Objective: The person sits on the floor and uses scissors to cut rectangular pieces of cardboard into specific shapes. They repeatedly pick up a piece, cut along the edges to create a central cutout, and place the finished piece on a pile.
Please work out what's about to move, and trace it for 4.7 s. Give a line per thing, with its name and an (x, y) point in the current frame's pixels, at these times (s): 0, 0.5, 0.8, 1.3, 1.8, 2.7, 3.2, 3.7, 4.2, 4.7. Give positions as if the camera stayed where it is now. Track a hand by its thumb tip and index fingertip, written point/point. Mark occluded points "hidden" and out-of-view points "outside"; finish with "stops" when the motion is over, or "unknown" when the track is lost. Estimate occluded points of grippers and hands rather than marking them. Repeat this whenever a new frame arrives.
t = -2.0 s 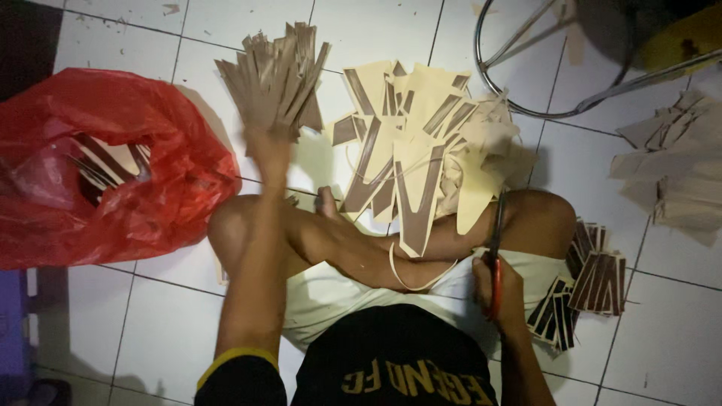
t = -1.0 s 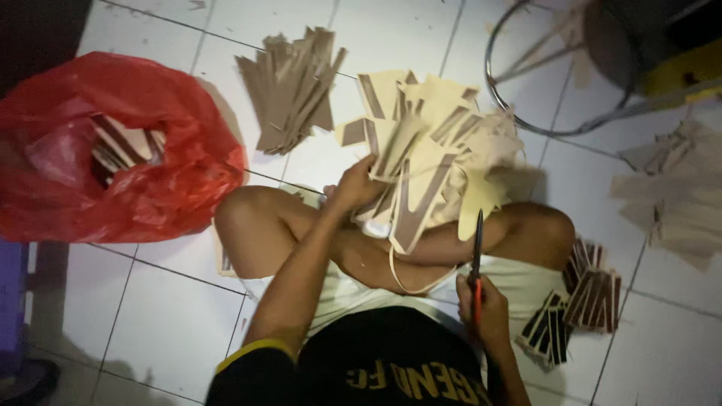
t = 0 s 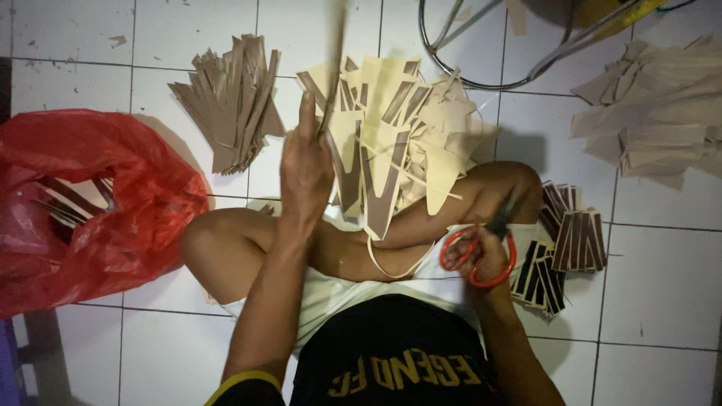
red-handled scissors: (492, 231) (420, 247) (421, 228) (428, 228) (424, 245) (426, 248) (426, 245) (430, 234) (443, 226) (455, 246)
cream cardboard piece with brown V shape: (335, 70) (316, 137) (312, 139) (320, 141) (325, 115) (350, 139) (363, 159) (378, 180) (392, 206) (365, 231)
left hand: (323, 138)/(303, 101) (378, 168)/(373, 158) (394, 174)/(390, 169) (403, 184)/(401, 179) (375, 169)/(375, 162) (385, 169)/(379, 164) (389, 171)/(386, 171) (404, 194)/(400, 188) (409, 221)/(408, 198) (370, 252)/(381, 221)
right hand: (481, 228)/(466, 238) (409, 260)/(406, 257) (404, 237)/(404, 215) (413, 240)/(417, 250) (414, 260)/(412, 262) (418, 257)/(422, 279) (429, 243)/(422, 280) (433, 233)/(421, 267) (442, 226)/(436, 262) (448, 260)/(451, 267)

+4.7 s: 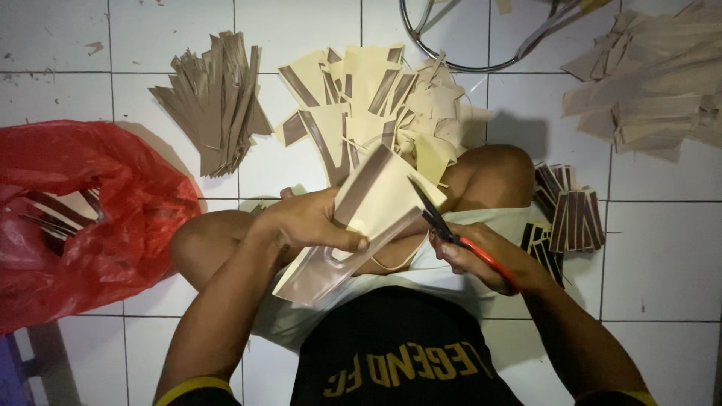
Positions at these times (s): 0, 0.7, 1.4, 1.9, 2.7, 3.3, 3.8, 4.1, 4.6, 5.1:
red-handled scissors: (448, 235) (449, 236) (423, 241) (423, 241) (418, 243) (422, 239) (424, 241) (424, 241) (440, 255) (433, 250)
cream cardboard piece with brown V shape: (355, 226) (356, 224) (378, 124) (384, 127) (390, 154) (394, 154) (387, 156) (392, 151) (398, 161) (401, 142)
left hand: (363, 247)/(373, 214) (356, 234)/(369, 201) (372, 170)/(374, 142) (373, 167)/(373, 147) (365, 159)/(365, 155) (369, 170)/(367, 149) (364, 166)/(358, 137) (369, 170)/(364, 143) (365, 205)/(374, 180) (373, 186)/(374, 166)
right hand: (442, 249)/(446, 256) (444, 248)/(459, 267) (422, 249)/(430, 278) (422, 245)/(434, 276) (414, 254)/(422, 273) (413, 250)/(419, 265) (422, 250)/(419, 263) (419, 249)/(426, 271) (442, 273)/(455, 283) (429, 262)/(440, 278)

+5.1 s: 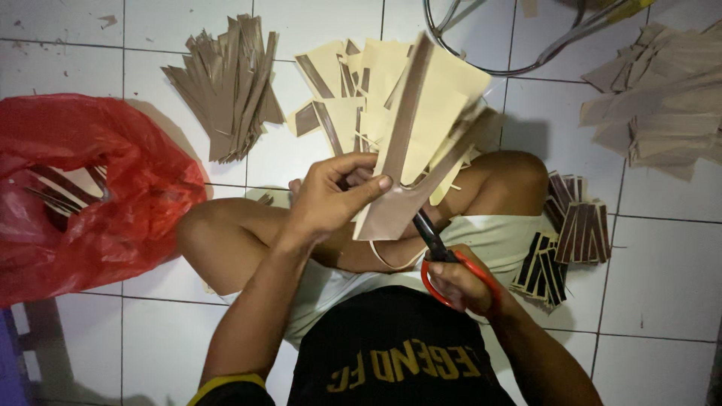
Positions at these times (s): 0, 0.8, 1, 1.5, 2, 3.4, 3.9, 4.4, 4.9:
red-handled scissors: (440, 253) (428, 248) (427, 245) (434, 241) (435, 229) (436, 231) (429, 234) stops
cream cardboard piece with brown V shape: (417, 141) (408, 138) (410, 135) (420, 153) (425, 186) (300, 65) (355, 63) (374, 85) (380, 115)
left hand: (386, 183)/(388, 163) (384, 168)/(379, 138) (395, 168)/(380, 138) (400, 178)/(385, 132) (407, 181)/(384, 124) (380, 143)/(383, 135) (401, 170)/(407, 152) (399, 164)/(387, 131) (398, 163)/(385, 126)
right hand: (435, 264)/(445, 281) (422, 258)/(425, 274) (428, 258)/(425, 276) (429, 247)/(428, 273) (431, 235)/(414, 256) (426, 243)/(427, 252) (423, 245)/(429, 266) (421, 246)/(426, 268) (424, 241)/(420, 271)

